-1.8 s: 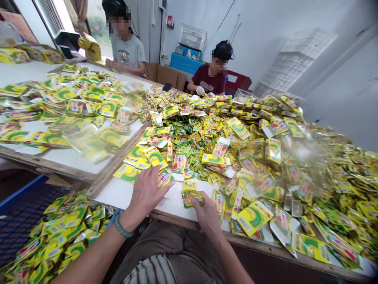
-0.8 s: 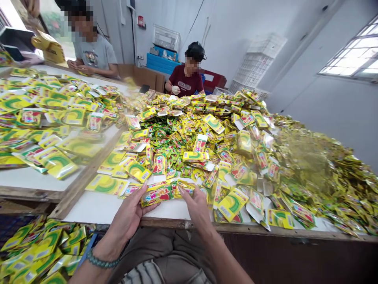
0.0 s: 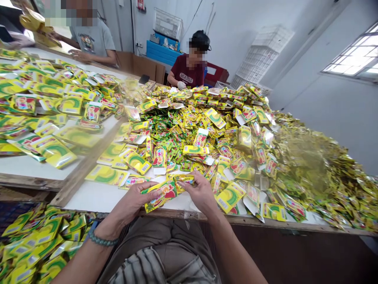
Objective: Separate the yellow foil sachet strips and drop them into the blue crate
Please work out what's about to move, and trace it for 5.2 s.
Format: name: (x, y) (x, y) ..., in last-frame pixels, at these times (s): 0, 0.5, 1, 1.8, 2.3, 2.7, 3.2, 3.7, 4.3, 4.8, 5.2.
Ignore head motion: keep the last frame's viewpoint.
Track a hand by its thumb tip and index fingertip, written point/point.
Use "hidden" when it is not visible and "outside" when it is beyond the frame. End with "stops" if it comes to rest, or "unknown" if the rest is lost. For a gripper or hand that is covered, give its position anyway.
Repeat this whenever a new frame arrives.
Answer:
yellow watermelon-print carton: (159, 196) (158, 199) (158, 197) (155, 207) hidden hidden hidden hidden hidden hidden hidden
bunch of small foil sachets: (172, 178) (172, 178) (172, 178) (172, 178) (172, 178) (176, 181) (172, 181) (173, 180) (173, 178) (194, 169) (201, 166)
left hand: (163, 191)/(166, 188) (161, 191)/(164, 188) (162, 190)/(164, 186) (166, 199)/(166, 198) (107, 148)/(95, 136) (175, 188)/(177, 183) (169, 174)/(169, 176) (173, 178)/(165, 179) (176, 178)/(170, 176) (159, 153)/(165, 156) (167, 160)/(162, 155)
right hand: (180, 180)/(180, 179) (176, 187)/(175, 186) (177, 188)/(178, 183) (165, 203)/(170, 182) (187, 172)/(182, 163) (188, 172)/(183, 165) (177, 182)/(175, 176) (172, 180)/(176, 172) (176, 176)/(173, 171) (189, 169)/(188, 166) (194, 165)/(195, 161)

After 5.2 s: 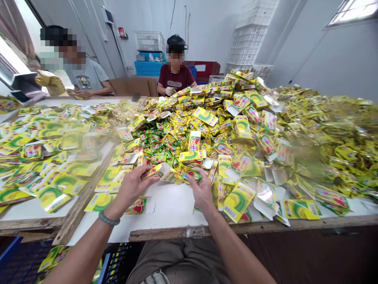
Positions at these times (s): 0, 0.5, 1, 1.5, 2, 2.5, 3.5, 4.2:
yellow watermelon-print carton: (155, 171) (144, 195) (149, 208) (145, 216) hidden hidden hidden hidden
yellow watermelon-print carton: hidden (152, 186) (152, 186) (152, 186) (159, 189) (145, 203) (145, 217) (148, 227)
bunch of small foil sachets: (192, 175) (173, 178) (164, 191) hidden hidden hidden hidden hidden
bunch of small foil sachets: hidden hidden hidden hidden hidden (163, 185) (164, 197) (164, 207)
left hand: (157, 176)/(153, 171) (144, 191)/(144, 188) (151, 205)/(152, 198) (148, 207)/(150, 198) unknown
right hand: (188, 174)/(189, 170) (169, 179)/(170, 174) (161, 195)/(158, 191) (156, 200)/(153, 203) (163, 199)/(163, 179) (156, 190)/(159, 202) (166, 192)/(165, 194) (159, 213)/(160, 209)

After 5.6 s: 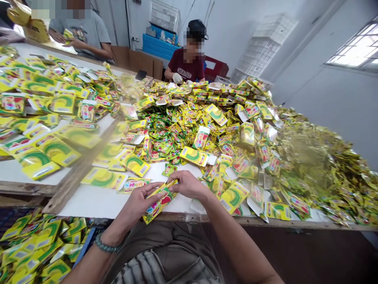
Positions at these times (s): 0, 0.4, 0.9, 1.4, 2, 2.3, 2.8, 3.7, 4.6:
yellow watermelon-print carton: (194, 156) (194, 156) (194, 156) (187, 158) (149, 183) (154, 190) (153, 197) stops
bunch of small foil sachets: hidden hidden hidden hidden (179, 161) (182, 168) (176, 169) (174, 173) (169, 180)
left hand: (167, 193)/(167, 183) (166, 189)/(165, 182) (162, 189)/(161, 180) (143, 163)/(129, 135) (153, 180)/(150, 175) (158, 183)/(155, 179) (158, 188)/(157, 182) stops
right hand: (171, 190)/(170, 187) (172, 183)/(170, 180) (163, 184)/(164, 171) (185, 169)/(189, 156) (188, 164)/(182, 156) (187, 169)/(187, 163) (180, 172)/(187, 170) (178, 174)/(183, 174) (171, 179)/(173, 179)

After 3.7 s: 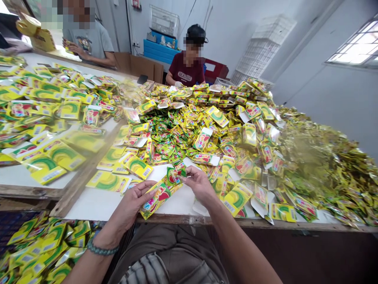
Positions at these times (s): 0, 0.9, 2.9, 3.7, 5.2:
yellow watermelon-print carton: (138, 188) (138, 188) (138, 188) (138, 188) (145, 191)
bunch of small foil sachets: (175, 176) (171, 183) hidden hidden hidden
bunch of small foil sachets: hidden hidden (173, 174) (175, 189) (179, 189)
left hand: (159, 191)/(157, 183) (159, 191)/(157, 184) (142, 158)/(139, 152) (174, 189)/(174, 186) (140, 195)/(149, 180)
right hand: (180, 176)/(184, 176) (172, 181)/(175, 181) (203, 170)/(200, 166) (184, 182)/(176, 180) (181, 190)/(181, 190)

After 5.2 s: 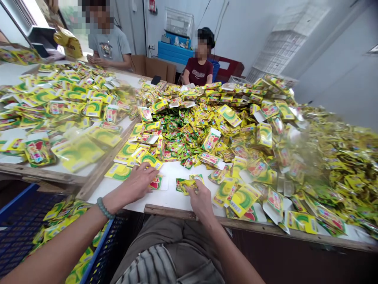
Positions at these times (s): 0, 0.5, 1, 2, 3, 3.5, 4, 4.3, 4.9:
yellow watermelon-print carton: (155, 183) (154, 186) (170, 181) (166, 191) hidden hidden hidden hidden hidden
yellow watermelon-print carton: hidden hidden hidden hidden (195, 183) (175, 186) (179, 190) stops
bunch of small foil sachets: (187, 185) (187, 185) (196, 182) (174, 176) hidden hidden hidden hidden hidden
bunch of small foil sachets: hidden hidden hidden hidden hidden hidden (189, 160) (185, 164) (179, 165)
left hand: (150, 188)/(158, 175) (153, 194)/(154, 178) (176, 175)/(173, 174) (176, 185)/(175, 176) unknown
right hand: (188, 186)/(188, 186) (188, 185)/(189, 186) (195, 170)/(195, 169) (174, 174)/(171, 175) (192, 191)/(197, 177) (195, 168)/(191, 160) (196, 169)/(194, 158) (199, 166)/(196, 156) (186, 167)/(187, 164)

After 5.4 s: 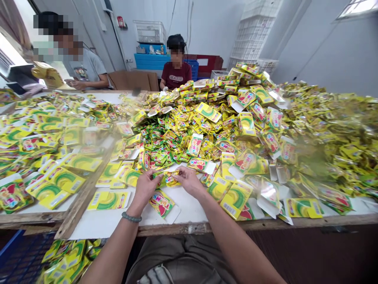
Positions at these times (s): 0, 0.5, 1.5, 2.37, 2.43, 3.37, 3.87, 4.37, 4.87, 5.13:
yellow watermelon-print carton: (164, 204) (164, 204) (165, 197) (162, 196) (162, 197) hidden hidden hidden hidden hidden
yellow watermelon-print carton: (131, 177) (131, 177) (131, 177) (131, 177) (131, 177) (131, 177) (131, 177) (145, 174) (160, 170) (150, 174)
bunch of small foil sachets: (167, 177) (169, 180) (176, 181) hidden hidden hidden hidden hidden hidden hidden
left hand: (164, 172)/(161, 176) (170, 178)/(166, 176) (168, 193)/(167, 189) (171, 190)/(169, 180) (170, 191)/(169, 182) unknown
right hand: (173, 175)/(174, 175) (169, 178)/(168, 177) (173, 180)/(172, 179) (170, 177)/(170, 179) (169, 180)/(168, 182) (168, 167)/(165, 157) (173, 155)/(172, 156) (179, 163)/(178, 154) (180, 153)/(180, 146) (174, 163)/(169, 155)

